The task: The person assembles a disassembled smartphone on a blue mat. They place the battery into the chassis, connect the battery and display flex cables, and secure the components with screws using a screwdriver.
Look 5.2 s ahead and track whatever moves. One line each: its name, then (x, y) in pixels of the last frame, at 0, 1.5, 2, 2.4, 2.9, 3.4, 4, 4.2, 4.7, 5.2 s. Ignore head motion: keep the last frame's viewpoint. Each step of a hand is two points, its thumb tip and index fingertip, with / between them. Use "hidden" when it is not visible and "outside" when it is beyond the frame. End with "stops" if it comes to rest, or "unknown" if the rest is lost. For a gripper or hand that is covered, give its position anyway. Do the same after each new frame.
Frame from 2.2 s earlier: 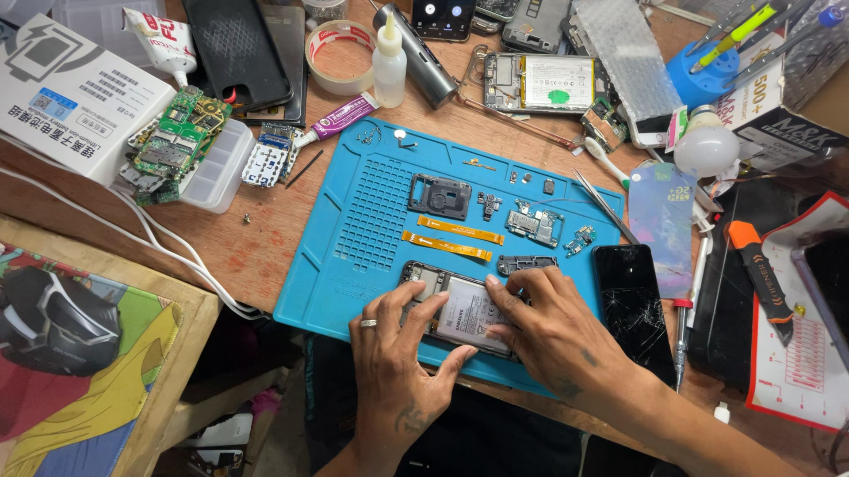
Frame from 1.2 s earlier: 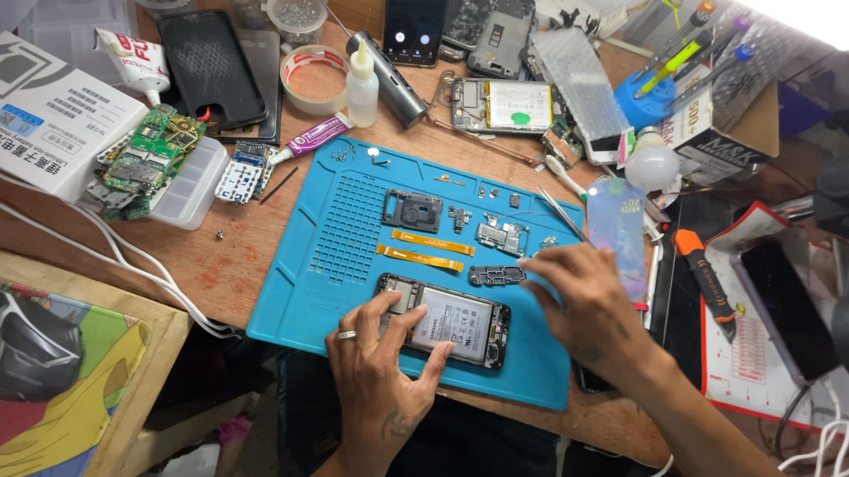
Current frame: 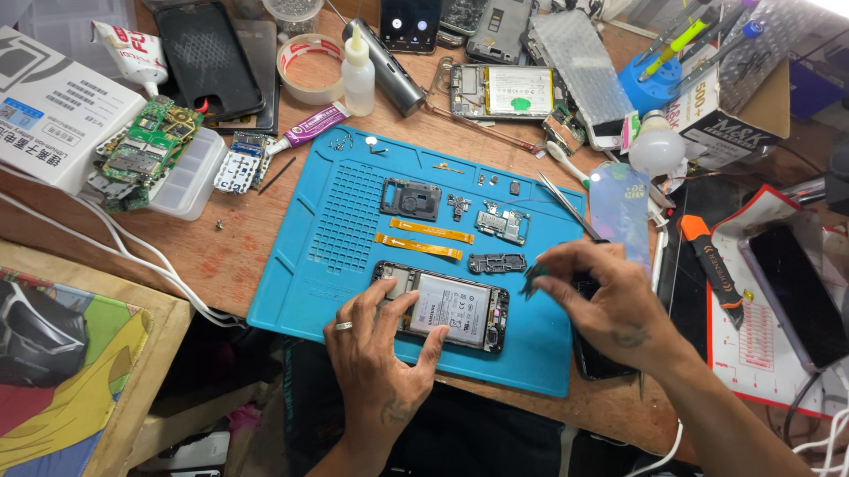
small teal charging board: (533, 278) (545, 269) (542, 259) stops
tiny black square component: (515, 187) (515, 187) (507, 187) (504, 185) (509, 185) (513, 191) (491, 331) stops
right hand: (539, 288)/(542, 267) (540, 257)/(550, 245) (520, 186)/(512, 178) (510, 191)/(511, 179) (512, 189)/(518, 180) (513, 195)/(515, 183) (502, 336)/(488, 327) (502, 337)/(490, 328) (499, 334)/(483, 325) (499, 341)/(490, 330)

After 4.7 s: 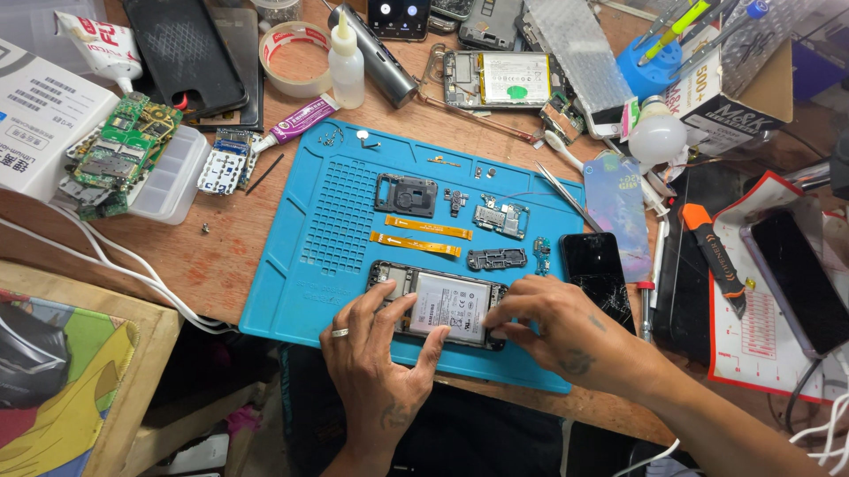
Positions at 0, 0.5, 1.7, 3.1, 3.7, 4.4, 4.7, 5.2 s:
small teal charging board: (541, 254) (541, 254) (541, 254) (498, 306) stops
left hand: (446, 337)/(409, 305) (446, 337)/(410, 305) (465, 355)/(454, 336) (480, 358)/(489, 336) (477, 359)/(489, 333) (475, 361)/(495, 326) stops
right hand: (500, 336)/(483, 327) (500, 342)/(491, 331) (509, 374)/(497, 332) (502, 307)/(509, 291) stops

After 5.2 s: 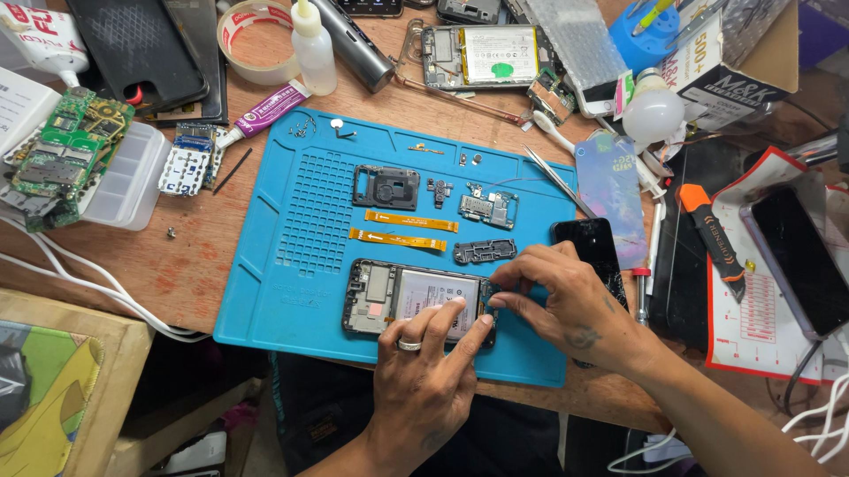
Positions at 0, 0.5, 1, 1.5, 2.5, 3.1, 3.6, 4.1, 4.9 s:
small teal charging board: (488, 302) (489, 301) (490, 304) (487, 307) (485, 318) (482, 325) stops
thin red antenna cable: (511, 182) (511, 182) (511, 182) (511, 182) (511, 182) (511, 182) (508, 180) (514, 182) (475, 284)
left hand: (466, 356)/(485, 322) (466, 358)/(488, 321) (471, 360)/(489, 318) (500, 359)/(486, 320) (487, 368)/(482, 335) (482, 376)/(481, 340) (477, 374)/(476, 339) (470, 386)/(476, 353) (470, 293)/(467, 275)
right hand: (493, 307)/(496, 286) (499, 305)/(492, 290) (495, 304)/(502, 284) (485, 302)/(497, 286) (501, 318)/(489, 300) (539, 218)/(535, 203) (536, 187)/(530, 179) (534, 186)/(536, 173) (487, 315)/(489, 299)

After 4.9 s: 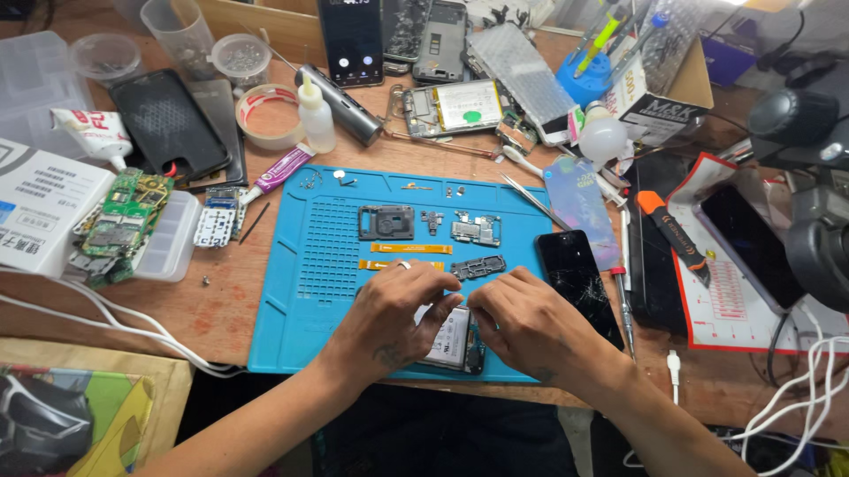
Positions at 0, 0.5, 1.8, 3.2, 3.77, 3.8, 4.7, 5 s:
left hand: (458, 301)/(454, 286) (432, 300)/(431, 288) (426, 294)/(425, 289) stops
right hand: (478, 321)/(477, 306) (489, 285)/(481, 274) (486, 302)/(480, 296) (483, 310)/(483, 304) stops

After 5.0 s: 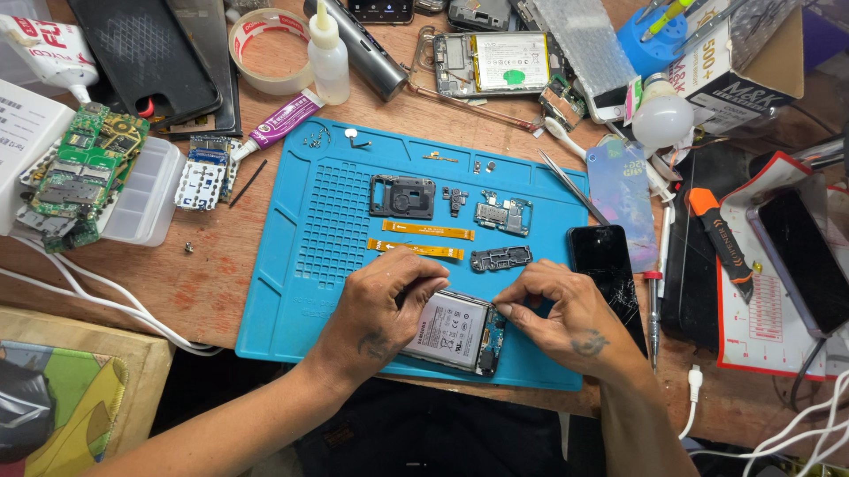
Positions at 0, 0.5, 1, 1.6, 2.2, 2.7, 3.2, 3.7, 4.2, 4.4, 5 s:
thin red antenna cable: (468, 297) (468, 297) (467, 297) (474, 299) (487, 302) (486, 302) (440, 298) (442, 297) (441, 295) (441, 295) (442, 304)
left hand: (442, 286)/(445, 278) (443, 293)/(443, 280) (442, 298)/(440, 294) (451, 305)/(451, 296) (457, 331)/(491, 295) (467, 327)/(486, 295) (469, 360)/(490, 327) (470, 395)/(497, 351) stops
right hand: (501, 314)/(504, 306) (497, 312)/(502, 305) (495, 311)/(498, 304) (498, 315)/(500, 304) (498, 317)/(504, 305) (498, 316)/(503, 305) (499, 314)/(504, 302) (502, 311)/(499, 297) (497, 307)/(498, 296) (496, 309)/(495, 298) (498, 307)/(491, 294)

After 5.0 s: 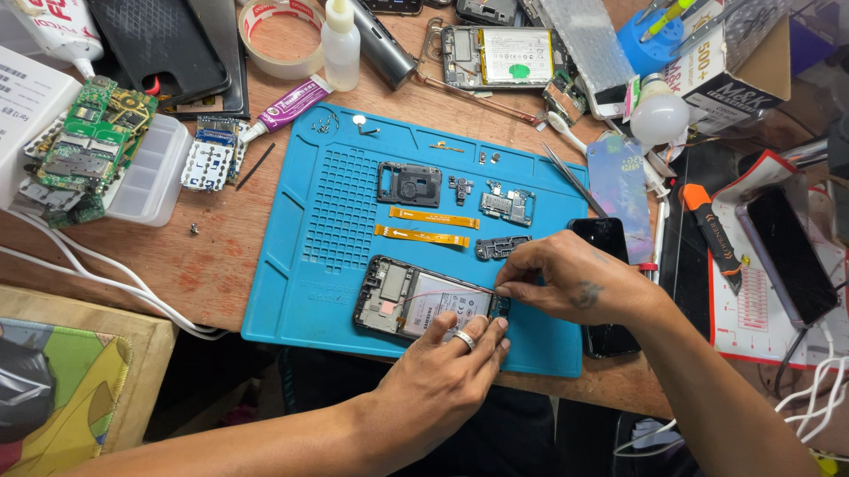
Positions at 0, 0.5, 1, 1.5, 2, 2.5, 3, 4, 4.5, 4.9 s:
thin red antenna cable: (446, 293) (447, 293) (447, 292) (445, 291) (445, 288) (444, 276) (438, 273) (431, 273) stops
left hand: (470, 385)/(502, 340) (470, 392)/(502, 340) (470, 389)/(503, 341) (469, 398)/(504, 341) (468, 397)/(503, 342) (467, 396)/(503, 339) (464, 401)/(502, 340) (465, 399)/(500, 340) (462, 403)/(499, 342) (460, 406)/(498, 342)
right hand: (503, 296)/(495, 284) (504, 295)/(496, 284) (505, 296)/(497, 284) (504, 294)/(499, 285) (502, 292)/(500, 285) (496, 291)/(493, 282) (481, 287)/(483, 278) (474, 290)/(472, 278) (472, 289)/(471, 279) (466, 283)/(465, 275)

